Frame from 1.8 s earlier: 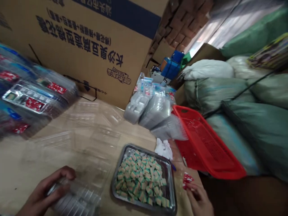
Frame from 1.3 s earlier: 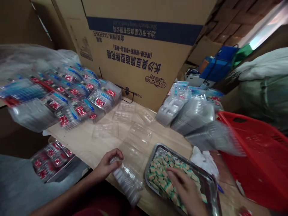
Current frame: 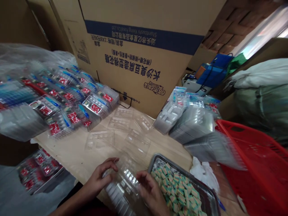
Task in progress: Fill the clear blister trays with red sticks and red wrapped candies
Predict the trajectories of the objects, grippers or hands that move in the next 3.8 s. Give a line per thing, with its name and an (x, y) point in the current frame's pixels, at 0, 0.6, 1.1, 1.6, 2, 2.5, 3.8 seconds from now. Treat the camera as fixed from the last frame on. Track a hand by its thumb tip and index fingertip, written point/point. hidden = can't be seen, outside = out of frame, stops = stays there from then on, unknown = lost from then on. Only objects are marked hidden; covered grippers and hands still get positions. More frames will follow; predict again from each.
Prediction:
stack of clear blister trays: (120, 195) (108, 185) (110, 190) (114, 200) (114, 200) (113, 197) (105, 213)
clear blister tray: (130, 179) (179, 155) (174, 149) stops
clear blister tray: hidden hidden hidden (124, 182) (161, 162) (154, 153) (154, 153)
left hand: (113, 176)/(116, 173) (112, 171)/(105, 178) (113, 180)/(109, 183) (113, 186)/(116, 170) (113, 186)/(118, 175) (116, 184)/(112, 187) (86, 172)/(81, 160)
right hand: (135, 188)/(134, 178) (181, 149)/(185, 148) (118, 202)/(119, 203) (133, 180)/(133, 182) (172, 167)/(168, 159) (124, 206)/(127, 201) (106, 169)/(108, 173)

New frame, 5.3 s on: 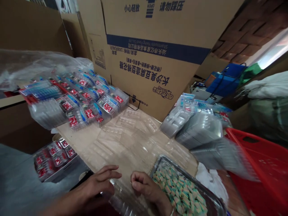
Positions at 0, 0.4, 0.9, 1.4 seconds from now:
stack of clear blister trays: (122, 203) (110, 205) (96, 193) (96, 193)
clear blister tray: (127, 187) (128, 178) (130, 164) (130, 164)
left hand: (109, 197)/(115, 195) (98, 196)/(99, 198) (96, 170)/(98, 166) (96, 167)/(99, 163)
right hand: (131, 186)/(132, 188) (134, 176)/(136, 180) (134, 184)/(131, 192) (132, 179)/(127, 176)

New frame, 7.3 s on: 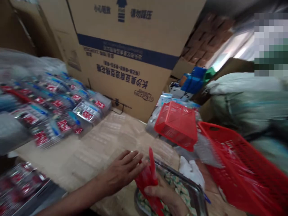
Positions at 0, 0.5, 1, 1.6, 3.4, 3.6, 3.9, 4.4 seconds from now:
bunch of red sticks: (149, 179) (153, 185) (151, 182) (151, 178) (147, 146) (136, 122) (134, 119) (143, 132)
red stick: hidden (113, 177) (119, 182) (121, 179) hidden hidden hidden hidden
red stick: hidden hidden hidden (127, 171) (128, 156) stops
left hand: (133, 170)/(143, 162) (106, 168)/(114, 162) (117, 183)/(126, 167) (123, 167)/(122, 172) (128, 132)/(126, 133) (127, 133)/(126, 135) (127, 137)/(127, 135) (124, 136)/(129, 132)
right hand: (148, 192)/(143, 169) (149, 185)/(146, 181) (150, 185)/(142, 181) (153, 186)/(143, 175) (140, 153)/(141, 139) (137, 131)/(137, 120) (135, 123)/(136, 116) (141, 135)/(139, 124)

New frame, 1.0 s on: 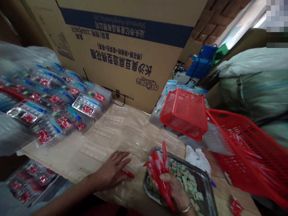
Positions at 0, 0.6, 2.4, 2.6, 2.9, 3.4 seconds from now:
bunch of red sticks: (161, 174) (160, 169) (154, 138) (140, 114) (138, 110) (148, 123)
red stick: hidden (134, 162) (134, 147) stops
left hand: (126, 175)/(133, 160) (130, 160)/(129, 164) (132, 124)/(130, 125) (131, 125)/(130, 127) (132, 129)/(132, 127) (129, 128)/(133, 124)
right hand: (160, 178)/(151, 173) (162, 178)/(151, 166) (147, 145)/(147, 131) (142, 122)/(141, 111) (139, 115)/(139, 107) (146, 127)/(144, 115)

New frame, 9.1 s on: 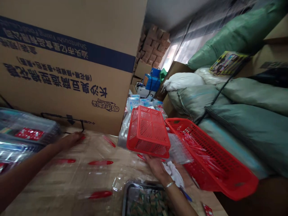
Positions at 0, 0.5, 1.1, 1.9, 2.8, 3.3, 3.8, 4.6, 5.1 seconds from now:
bunch of red sticks: (143, 157) (142, 156) (128, 159) (107, 196) outside outside hidden hidden hidden
red stick: (100, 195) (100, 195) (108, 188) hidden (100, 199) stops
small bunch of red sticks: hidden hidden hidden (83, 197) outside outside outside hidden hidden
red stick: hidden hidden hidden hidden hidden hidden (121, 212) (35, 201) (35, 201)
right hand: (149, 160)/(141, 152) (145, 158)/(140, 150) (126, 166)/(120, 159) (100, 202)/(99, 193) outside outside outside/(115, 213) outside outside

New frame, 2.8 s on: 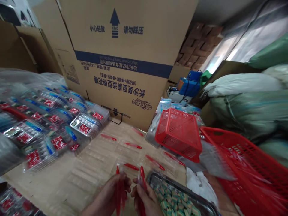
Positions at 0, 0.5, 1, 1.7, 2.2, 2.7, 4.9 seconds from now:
bunch of red sticks: (142, 189) (129, 198) hidden hidden hidden hidden hidden
small bunch of red sticks: (119, 189) (110, 193) (71, 197) (60, 201) outside (45, 203) hidden
red stick: hidden hidden (146, 183) (98, 152) stops
red stick: hidden hidden (91, 195) (85, 194) (101, 184) (84, 178) hidden
left hand: (128, 176)/(128, 181) (123, 184)/(121, 195) (83, 175)/(81, 186) (73, 177)/(71, 189) (61, 191)/(61, 194) (62, 193)/(61, 193) unknown
right hand: (137, 185)/(131, 181) (129, 187)/(121, 191) (146, 181)/(143, 179) (95, 177)/(91, 179) (100, 191)/(97, 187) (89, 183)/(86, 182) outside

